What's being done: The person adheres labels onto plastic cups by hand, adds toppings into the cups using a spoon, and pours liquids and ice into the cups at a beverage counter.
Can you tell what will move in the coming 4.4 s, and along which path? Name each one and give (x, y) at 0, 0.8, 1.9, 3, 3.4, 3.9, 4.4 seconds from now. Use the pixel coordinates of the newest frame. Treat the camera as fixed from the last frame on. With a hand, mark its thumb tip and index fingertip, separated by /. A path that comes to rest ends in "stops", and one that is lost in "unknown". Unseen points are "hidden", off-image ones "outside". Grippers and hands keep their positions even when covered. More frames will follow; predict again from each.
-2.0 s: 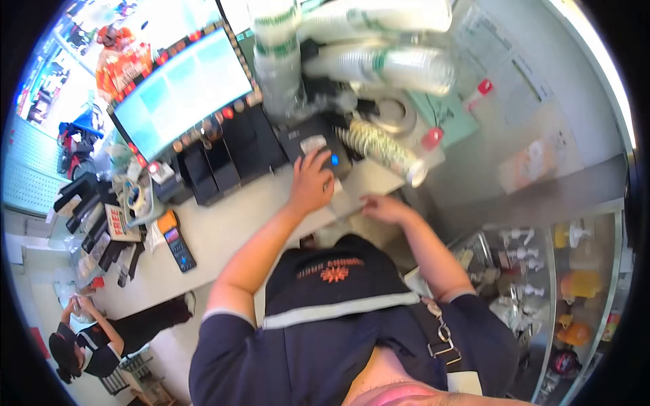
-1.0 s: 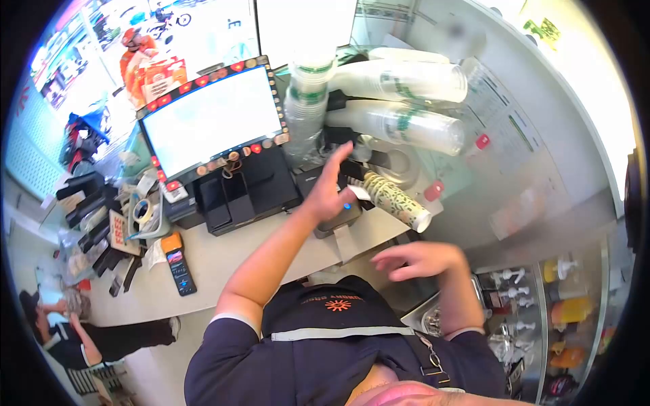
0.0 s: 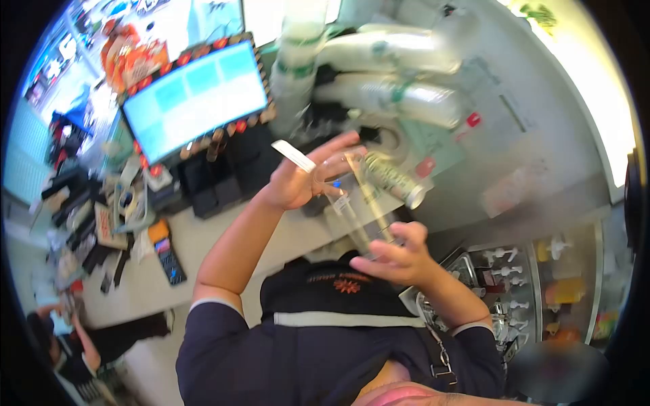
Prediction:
clear plastic cup: (363, 211) (308, 276) (300, 258) (320, 250) (369, 252) (464, 316) (406, 360)
white printed label: (294, 155) (341, 256) (305, 250) (325, 245) (368, 246) (463, 315) (406, 359)
left hand: (291, 152)/(351, 136) (292, 256)/(306, 233) (292, 253)/(291, 224) (314, 229)/(321, 218) (367, 232)/(376, 219) (457, 327)/(465, 293) (402, 365)/(406, 355)
right hand: (378, 258)/(364, 264) (356, 248)/(356, 245) (319, 249)/(317, 249) (325, 238)/(339, 203) (374, 237)/(377, 216) (451, 341)/(464, 329) (258, 401)/(256, 402)

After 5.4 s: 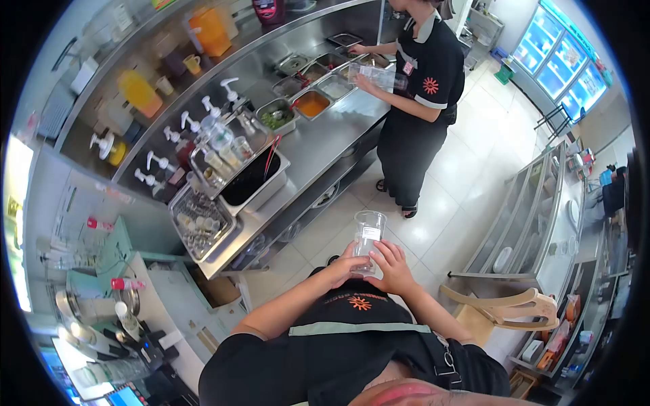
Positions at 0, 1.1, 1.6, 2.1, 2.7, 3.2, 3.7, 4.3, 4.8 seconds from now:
clear plastic cup: (367, 243) (487, 129) (463, 91) (446, 73) (437, 76) (438, 77) (438, 80) (436, 73) (439, 67)
white printed label: (371, 233) (489, 127) (467, 93) hidden hidden hidden hidden hidden hidden
left hand: (367, 256)/(363, 242) (495, 137)/(480, 133) (474, 101)/(456, 95) (457, 81)/(441, 74) (450, 79)/(436, 80) (445, 77)/(437, 83) (447, 79)/(437, 85) (448, 75)/(435, 77) (452, 70)/(439, 70)
right hand: (369, 278)/(371, 252) (512, 178)/(511, 177) (509, 158)/(508, 161) (458, 73)/(456, 76) (395, 42)/(393, 45) (379, 46)/(377, 48) (373, 47)/(368, 48) (377, 43)/(372, 44) (408, 23)/(403, 26)

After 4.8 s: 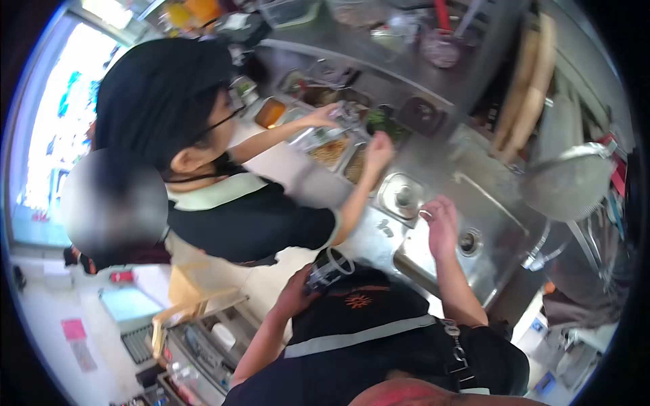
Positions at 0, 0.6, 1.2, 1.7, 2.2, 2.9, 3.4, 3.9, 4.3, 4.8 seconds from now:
clear plastic cup: (328, 271) (334, 269) (310, 238) (306, 201) (320, 205) (322, 206) (321, 193) (324, 200) stops
left hand: (317, 294)/(309, 266) (328, 294)/(319, 263) (309, 262)/(297, 235) (305, 219)/(296, 199) (311, 223)/(306, 201) (312, 223)/(308, 201) (314, 212)/(309, 190) (318, 218)/(312, 196) unknown
right hand: (439, 208)/(435, 196) (411, 195)/(411, 188) (369, 135)/(374, 131) (383, 112)/(387, 113) (388, 137)/(384, 130) (389, 134)/(389, 132) (395, 122)/(399, 125) (388, 118)/(388, 119) (376, 128)/(377, 128) (390, 130)/(389, 130)

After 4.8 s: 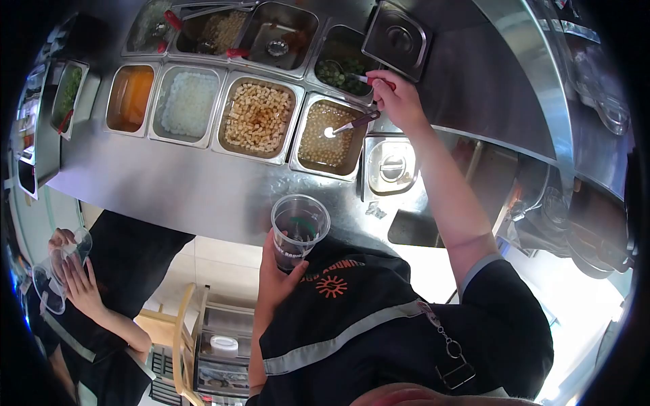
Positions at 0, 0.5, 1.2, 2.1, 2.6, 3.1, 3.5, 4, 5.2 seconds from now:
clear plastic cup: (299, 230) (297, 215) (332, 227) (370, 103) (354, 112) (329, 175) (299, 175) (326, 117) outside
red-handled slotted spoon: (357, 78) (362, 73) (368, 83) (428, 126) (425, 105) (385, 89) (359, 80) (401, 87) hidden
scoop of green topping balls: (330, 72) (333, 67) (341, 72) (390, 109) (351, 130) (330, 186) (303, 187) (318, 148) outside
left hand: (305, 264)/(275, 229) (302, 250)/(270, 216) (327, 253)/(309, 217) (371, 137)/(349, 105) (363, 144)/(333, 115) (346, 202)/(313, 175) (322, 203)/(284, 177) (325, 157)/(299, 122) outside
right hand: (375, 82)/(367, 77) (385, 77)/(375, 74) (395, 82)/(384, 80) (446, 165)/(444, 149) (468, 129)/(453, 119) (365, 80)/(362, 69) (378, 84)/(370, 81) (436, 108)/(424, 98) (419, 181)/(421, 152)

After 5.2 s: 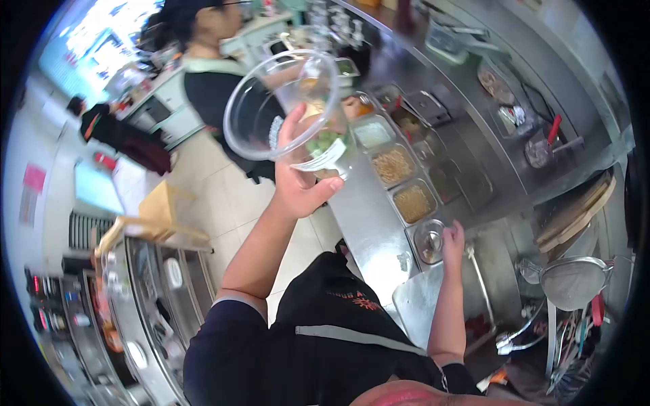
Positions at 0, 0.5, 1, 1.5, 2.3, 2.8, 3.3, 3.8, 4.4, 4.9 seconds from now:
clear plastic cup: (297, 117) (148, 340) hidden hidden hidden hidden outside outside outside hidden
white printed label: (325, 157) (146, 337) hidden hidden hidden hidden outside outside outside hidden
scoop of green topping balls: (325, 144) (189, 359) outside outside hidden hidden outside outside outside hidden
left hand: (341, 178)/(302, 104) (190, 380)/(152, 323) unknown
right hand: (445, 227)/(454, 218) (331, 311)/(324, 298) (293, 385)/(292, 381) (289, 393)/(289, 386) unknown

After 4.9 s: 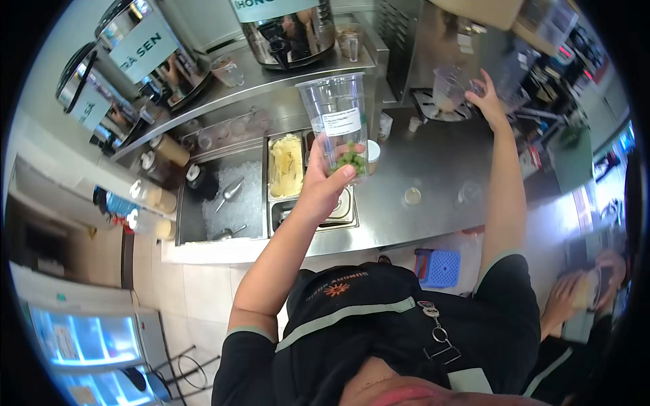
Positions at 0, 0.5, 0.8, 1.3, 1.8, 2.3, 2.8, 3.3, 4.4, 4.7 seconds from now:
clear plastic cup: (338, 127) (376, 113) (398, 113) (404, 92) (406, 90) (403, 91) (407, 92) (426, 103) (433, 121) (406, 167)
white printed label: (341, 123) (375, 111) (399, 114) (407, 86) (410, 83) (402, 85) (407, 89) (434, 111) (439, 135) hidden
clear measuring pitcher: (451, 88) (460, 90) (470, 71) (466, 59) (465, 58) (468, 60) (468, 60) (477, 70) (459, 90) (461, 87)
scoop of green topping balls: (348, 164) (388, 144) (415, 146) (415, 124) (416, 120) (416, 126) (418, 124) (413, 126) hidden hidden
left hand: (350, 170)/(337, 131) (396, 148)/(365, 119) (420, 146)/(387, 115) (422, 122)/(392, 96) (423, 118)/(393, 93) (411, 113)/(393, 94) (418, 117)/(395, 96) (433, 131)/(406, 101) (442, 147)/(425, 123) (413, 189)/(399, 169)
right hand: (465, 91)/(479, 73) (478, 97)/(481, 97) (492, 73)/(496, 77) (484, 58)/(490, 64) (485, 58)/(489, 65) (487, 60)/(491, 66) (486, 59)/(491, 66) (491, 78)/(497, 81) (466, 102)/(472, 107) (477, 98)/(487, 88)

